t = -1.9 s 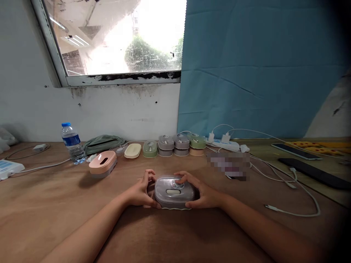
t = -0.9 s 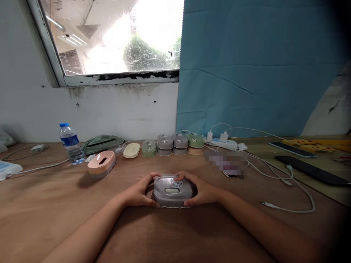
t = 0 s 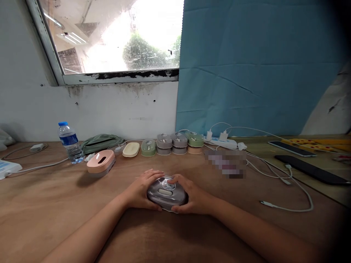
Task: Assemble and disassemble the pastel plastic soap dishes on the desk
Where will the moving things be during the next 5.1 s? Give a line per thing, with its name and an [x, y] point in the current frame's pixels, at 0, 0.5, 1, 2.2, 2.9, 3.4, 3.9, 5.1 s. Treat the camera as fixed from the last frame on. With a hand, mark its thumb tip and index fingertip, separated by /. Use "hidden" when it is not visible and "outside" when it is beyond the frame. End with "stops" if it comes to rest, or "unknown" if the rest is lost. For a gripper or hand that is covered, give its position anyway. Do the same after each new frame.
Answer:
gray soap dish with clear lid: [167, 194] [166, 193] [166, 193] [156, 162] [147, 139] [149, 142] stops
cream soap dish base: [131, 149] [131, 149] [131, 149] [131, 149] [131, 149] [130, 147] [131, 147] [159, 173]
left hand: [159, 213]/[165, 175] [158, 212]/[163, 171] [158, 211]/[162, 172] [158, 173]/[147, 162] [143, 133]/[146, 137] [144, 138]/[141, 143] [143, 137]/[141, 143] [148, 190]/[153, 189]
right hand: [175, 212]/[170, 184] [178, 217]/[169, 184] [177, 213]/[170, 185] [156, 180]/[161, 162] [192, 182]/[186, 175] [192, 181]/[188, 176] [191, 181]/[188, 176] [191, 177]/[189, 167]

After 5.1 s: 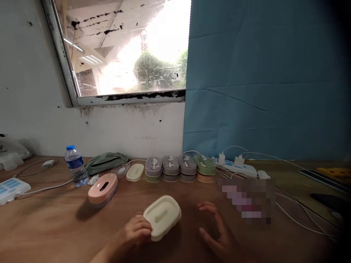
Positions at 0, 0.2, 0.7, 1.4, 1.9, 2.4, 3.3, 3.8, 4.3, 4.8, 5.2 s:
cream soap dish base: [162, 217] [166, 230] [162, 226] [162, 233] [163, 240] [165, 234] [169, 244] [166, 245] [159, 249] [159, 252] [164, 244]
pink slotted soap dish insert: [103, 188] [103, 188] [102, 187] [135, 193] [165, 224] [168, 227] [170, 236] [170, 236] [167, 239] [166, 240] [169, 236]
clear soap dish lid with sticker: [122, 171] [122, 171] [122, 171] [122, 171] [122, 171] [122, 171] [120, 162] [156, 195] [167, 203] [181, 219] [170, 229]
left hand: [149, 240]/[154, 240] [151, 250]/[159, 246] [108, 193]/[90, 185] [129, 210]/[118, 192] [152, 251]/[152, 211] [128, 184]/[130, 176] [120, 168]/[118, 167] [132, 197]/[128, 198] [148, 230]/[141, 227] [157, 261]/[154, 235] [156, 262]/[154, 211]
right hand: [201, 227]/[198, 212] [188, 251]/[181, 229] [179, 242]/[174, 233] [180, 249]/[177, 221] [181, 250]/[174, 218] [185, 252]/[180, 226] outside/[173, 234] outside/[174, 217] [177, 256]/[178, 211] [179, 258]/[183, 210] [180, 261]/[172, 217]

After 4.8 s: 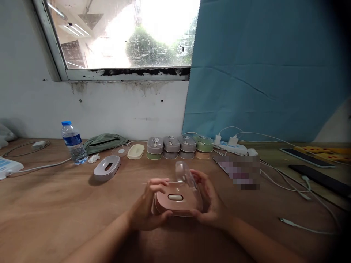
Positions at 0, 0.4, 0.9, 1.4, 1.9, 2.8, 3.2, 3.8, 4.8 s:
pink slotted soap dish insert: [176, 199] [176, 197] [176, 198] [177, 199] [176, 200] [178, 198] [188, 175] [187, 176] [179, 167]
clear soap dish lid with sticker: [188, 183] [176, 193] [176, 194] [177, 195] [176, 196] [178, 193] [190, 170] [189, 171] [180, 163]
cream soap dish base: [136, 151] [136, 151] [136, 151] [136, 151] [136, 151] [142, 176] [159, 197] [163, 207] [162, 209]
left hand: [170, 213]/[167, 193] [166, 217]/[162, 178] [164, 218]/[167, 186] [163, 218]/[166, 188] [151, 178]/[154, 171] [142, 188]/[144, 179] [149, 201]/[153, 195] [159, 201]/[158, 196] [184, 174]/[164, 161]
right hand: [190, 210]/[192, 173] [187, 214]/[180, 182] [188, 217]/[180, 187] [190, 221]/[182, 189] [190, 226]/[180, 189] [192, 223]/[185, 188] [193, 193]/[197, 171] [191, 193]/[196, 172] [189, 200]/[198, 173]

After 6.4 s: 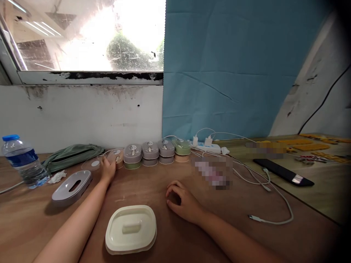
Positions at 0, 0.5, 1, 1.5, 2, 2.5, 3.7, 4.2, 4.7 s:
cream soap dish base: [131, 229] [131, 229] [131, 229] [131, 229] [131, 229] [131, 233] [150, 212] [153, 215] [153, 219]
gray slotted soap dish insert: [72, 187] [81, 180] [73, 186] [99, 190] [127, 229] [128, 231] [149, 212] [153, 215] [152, 219]
clear soap dish lid with sticker: [95, 164] [95, 164] [95, 164] [95, 164] [95, 164] [95, 164] [88, 177] [125, 176] [143, 186]
left hand: [114, 161]/[105, 156] [95, 183]/[78, 168] [80, 191]/[55, 180] [91, 203]/[90, 180] [109, 257]/[120, 203] [109, 259]/[123, 205] [94, 186]/[94, 181] [110, 177]/[103, 169] [125, 187]/[121, 179]
right hand: [172, 201]/[168, 198] [171, 204]/[167, 202] [171, 203]/[167, 201] [171, 200]/[168, 201] [159, 244]/[149, 205] outside/[140, 224] [163, 237]/[156, 202] [170, 240]/[160, 205] [168, 208]/[167, 202]

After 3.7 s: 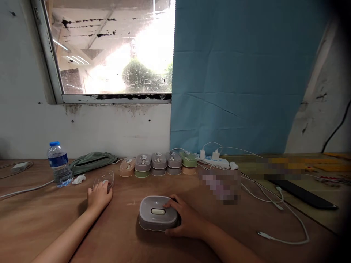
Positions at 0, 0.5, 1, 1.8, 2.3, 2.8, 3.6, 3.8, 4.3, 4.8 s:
cream soap dish base: [158, 216] [161, 218] [161, 220] [162, 218] [164, 219] [162, 219] [160, 219] [159, 219] [160, 219] [165, 195]
gray slotted soap dish insert: [158, 213] [161, 215] [161, 216] [162, 215] [164, 217] [161, 216] [160, 216] [159, 216] [160, 218] [166, 194]
clear soap dish lid with sticker: [104, 180] [139, 179] [153, 191] [162, 207] [164, 210] [162, 210] [160, 211] [160, 211] [161, 211] [167, 191]
left hand: [110, 188]/[109, 184] [130, 177]/[123, 171] [139, 188]/[134, 182] [147, 199]/[144, 185] [154, 236]/[158, 201] [151, 234]/[156, 200] [147, 228]/[153, 201] [148, 229]/[152, 201] [148, 240]/[153, 201] [165, 215]/[158, 196]
right hand: [170, 239]/[164, 207] [177, 243]/[167, 211] [174, 212]/[174, 205] [173, 227]/[170, 198] [178, 237]/[171, 201] [174, 238]/[170, 200] [172, 238]/[168, 203] [171, 239]/[167, 206] [175, 244]/[168, 204] [166, 213]/[177, 190]

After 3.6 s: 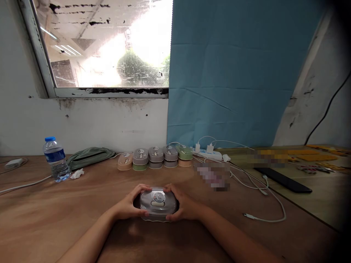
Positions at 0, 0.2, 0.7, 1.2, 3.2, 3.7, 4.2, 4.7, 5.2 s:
cream soap dish base: [158, 207] [157, 207] [158, 207] [162, 185] hidden hidden hidden hidden hidden
gray slotted soap dish insert: [158, 204] [157, 204] [158, 205] [163, 184] hidden [126, 155] stops
clear soap dish lid with sticker: [158, 199] [158, 199] [159, 200] [164, 181] hidden [126, 150] stops
left hand: [146, 215]/[151, 191] [147, 216]/[150, 191] [147, 225]/[151, 191] [163, 202]/[156, 187] unknown
right hand: [169, 222]/[165, 193] [168, 223]/[164, 195] [172, 227]/[165, 194] [163, 201]/[173, 181] [176, 207]/[170, 206] [176, 205]/[171, 205] [176, 205]/[171, 205] [175, 204]/[171, 205] [180, 211]/[171, 202]

